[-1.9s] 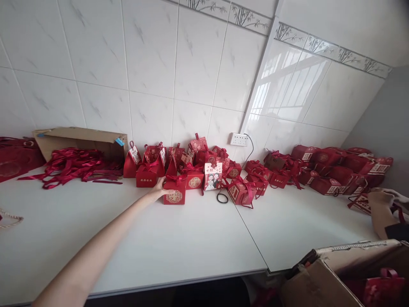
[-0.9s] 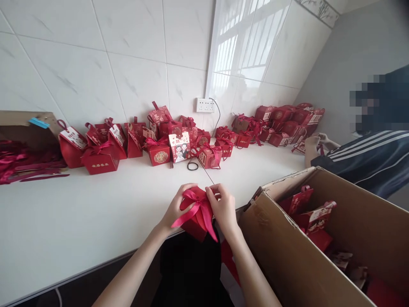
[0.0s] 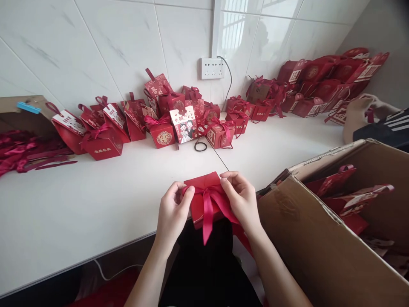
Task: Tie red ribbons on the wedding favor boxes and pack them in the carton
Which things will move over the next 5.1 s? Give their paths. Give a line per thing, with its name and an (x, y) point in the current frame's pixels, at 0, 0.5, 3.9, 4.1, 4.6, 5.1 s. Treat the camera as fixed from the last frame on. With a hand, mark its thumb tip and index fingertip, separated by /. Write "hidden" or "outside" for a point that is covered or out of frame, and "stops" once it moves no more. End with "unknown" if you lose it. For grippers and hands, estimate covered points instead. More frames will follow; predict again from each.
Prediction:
red favor box with cream panel and gold characters: (220, 134) (220, 134) (207, 141) (177, 195) (172, 204) (173, 204)
left hand: (192, 187)/(186, 199) (188, 187)/(184, 188) unknown
right hand: (222, 179)/(219, 181) (230, 184)/(227, 178) (201, 147)/(224, 127) (177, 211)/(183, 168) (173, 174)/(179, 180) (180, 190)/(183, 187)

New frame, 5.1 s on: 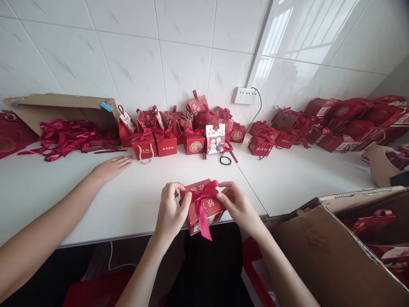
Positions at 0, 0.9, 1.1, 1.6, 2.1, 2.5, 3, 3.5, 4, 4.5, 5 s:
red favor box with cream panel and gold characters: (204, 205) (203, 209) (204, 207) (205, 208) (209, 205) (255, 218) outside hidden outside hidden hidden
left hand: (188, 192)/(184, 194) (201, 196)/(204, 194) (194, 195)/(188, 189) (192, 193)/(183, 207) (198, 193)/(195, 198) (256, 268)/(280, 300) (317, 217)/(316, 216) outside outside (345, 257)/(374, 252) (225, 175)/(233, 174)
right hand: (217, 192)/(216, 190) (216, 191)/(225, 201) (220, 189)/(234, 203) (219, 188)/(233, 201) (213, 228)/(219, 179) (256, 229)/(293, 217) outside unknown

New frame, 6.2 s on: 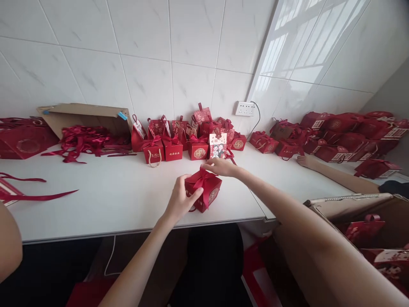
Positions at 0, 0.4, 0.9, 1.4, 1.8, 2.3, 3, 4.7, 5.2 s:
red favor box with red cord handles: (203, 189) (200, 196) (200, 198) (199, 199) (199, 199) (223, 200) outside hidden hidden
left hand: (199, 188)/(191, 178) (189, 185)/(186, 178) (191, 182)/(183, 190) (190, 180)/(189, 185) (192, 179)/(189, 182) (232, 230)/(236, 240) (375, 272)/(391, 267) (254, 179)/(259, 168) (161, 155)/(141, 144)
right hand: (201, 168)/(207, 171) (211, 181)/(216, 187) (213, 187)/(218, 195) (213, 189)/(220, 196) (213, 200)/(219, 181) (227, 210)/(243, 197) unknown

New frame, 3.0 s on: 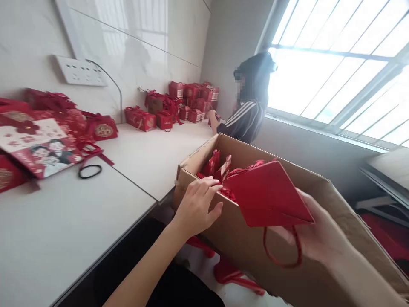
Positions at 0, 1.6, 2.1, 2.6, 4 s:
left hand: (217, 201)/(221, 191) (112, 188)/(112, 170) unknown

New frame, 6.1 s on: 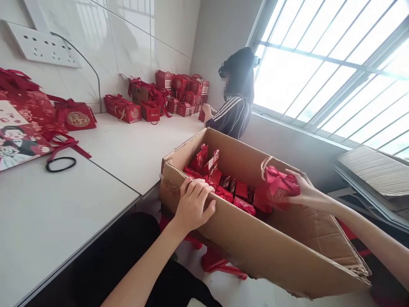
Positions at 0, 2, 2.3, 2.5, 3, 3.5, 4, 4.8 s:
left hand: (212, 198)/(213, 191) outside unknown
right hand: (283, 195)/(281, 173) outside unknown

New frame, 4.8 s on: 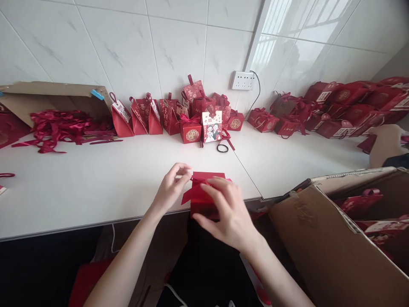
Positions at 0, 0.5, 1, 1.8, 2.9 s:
left hand: (191, 175)/(192, 176) (207, 183)/(211, 186) (211, 186)/(210, 188) (211, 186)/(210, 188) (196, 176)/(191, 189)
right hand: (202, 207)/(206, 189) (206, 207)/(198, 206) (205, 207)/(196, 209) (232, 197)/(239, 212) (226, 174)/(236, 190)

